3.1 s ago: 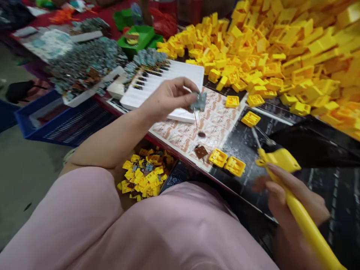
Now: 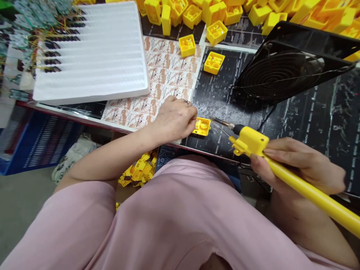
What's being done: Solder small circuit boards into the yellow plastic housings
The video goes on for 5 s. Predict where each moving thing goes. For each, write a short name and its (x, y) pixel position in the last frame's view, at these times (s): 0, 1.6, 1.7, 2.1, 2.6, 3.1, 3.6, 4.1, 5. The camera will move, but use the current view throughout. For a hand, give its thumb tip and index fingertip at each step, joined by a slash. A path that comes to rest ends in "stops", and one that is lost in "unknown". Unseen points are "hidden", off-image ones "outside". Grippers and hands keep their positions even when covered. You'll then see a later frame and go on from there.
yellow soldering gun: (264, 156) (246, 155) (250, 155) (269, 152) (278, 156) (266, 157) (246, 156) (260, 154) (291, 155)
left hand: (193, 118)/(188, 119) (191, 125)/(188, 128) (191, 125)/(188, 128) (192, 126)/(189, 127) (193, 126)/(192, 123) (190, 123)/(191, 128) (193, 125)/(188, 129) (193, 125)/(188, 128) (192, 138)/(201, 119)
right hand: (245, 154)/(258, 157) (235, 161)/(248, 162) unknown

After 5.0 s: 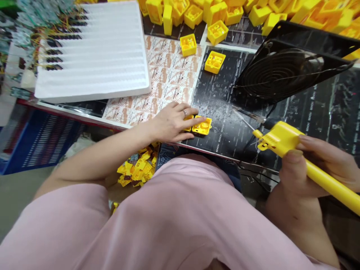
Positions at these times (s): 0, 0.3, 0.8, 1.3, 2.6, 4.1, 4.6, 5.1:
yellow soldering gun: (292, 152) (286, 146) (315, 144) (280, 141) (210, 124) hidden hidden hidden
yellow plastic housing: (188, 45) (188, 45) (184, 44) hidden (166, 115) (184, 125) stops
yellow plastic housing: (217, 32) (217, 32) (220, 31) (199, 105) (195, 125) hidden hidden hidden
right hand: (282, 148)/(300, 140) (278, 141)/(290, 134) (296, 141)/(344, 135) (251, 145)/(273, 119) (193, 133)/(195, 116) unknown

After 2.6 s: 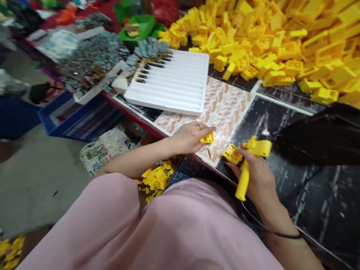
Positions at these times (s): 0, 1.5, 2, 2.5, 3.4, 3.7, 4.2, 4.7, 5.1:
yellow soldering gun: (250, 160) hidden hidden hidden (266, 162) (244, 152) (267, 169) (300, 202) (333, 207)
yellow plastic housing: (207, 137) (221, 152) stops
yellow plastic housing: hidden hidden hidden hidden (253, 170) (253, 170) (253, 169) (262, 170) (262, 170)
yellow plastic housing: (232, 154) hidden hidden hidden (237, 162) (233, 159) (238, 161) stops
small wired circuit board: hidden hidden hidden (132, 36) (207, 69) (214, 109) (196, 143) (200, 144) (203, 145)

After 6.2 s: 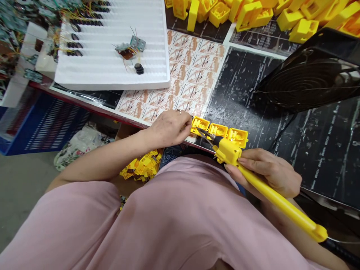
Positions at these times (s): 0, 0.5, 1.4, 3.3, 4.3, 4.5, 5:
yellow soldering gun: (237, 163) (259, 161) (252, 157) (243, 133) (317, 164) (276, 160) (255, 158)
yellow plastic housing: (237, 137) (237, 137) (237, 137) (231, 139) (238, 128) stops
yellow plastic housing: (218, 132) (218, 132) (218, 132) (216, 134) (217, 124) stops
left hand: (187, 125)/(188, 125) (189, 125)/(188, 125) (190, 121)/(190, 124) (138, 26)/(144, 30) (203, 120)/(201, 122) stops
right hand: (225, 162)/(239, 165) (238, 162)/(252, 164) (239, 158)/(267, 144) (221, 142)/(224, 128) (337, 174)/(328, 141) (267, 158)/(286, 144) (244, 161)/(259, 166)

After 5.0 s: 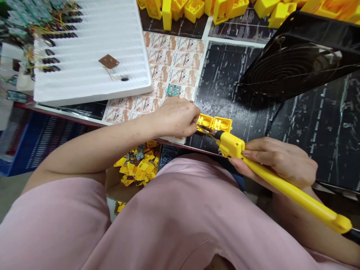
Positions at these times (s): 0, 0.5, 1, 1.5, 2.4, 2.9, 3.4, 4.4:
yellow soldering gun: (241, 155) (251, 153) (261, 151) (262, 150) (242, 148) (263, 149) (265, 143) (247, 122)
yellow plastic housing: (205, 123) (205, 123) (205, 123) (205, 123) (205, 123) (205, 123) (204, 122) (198, 107)
small wired circuit board: (174, 90) (174, 90) (174, 90) (174, 90) (174, 90) (174, 90) (174, 90) (166, 90)
left hand: (191, 122)/(189, 124) (190, 123)/(188, 125) (187, 117)/(191, 120) (189, 118)/(190, 119) (195, 115)/(192, 117) (195, 114)/(192, 117) (199, 110)/(195, 110) (157, 92)/(158, 95)

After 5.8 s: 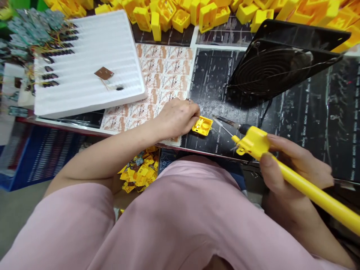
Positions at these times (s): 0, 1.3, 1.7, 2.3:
yellow soldering gun: (273, 152) (277, 146) (271, 145) (263, 153)
left hand: (195, 116)/(193, 117) (199, 116)/(194, 119) (172, 89)/(176, 86) (193, 123)/(190, 127)

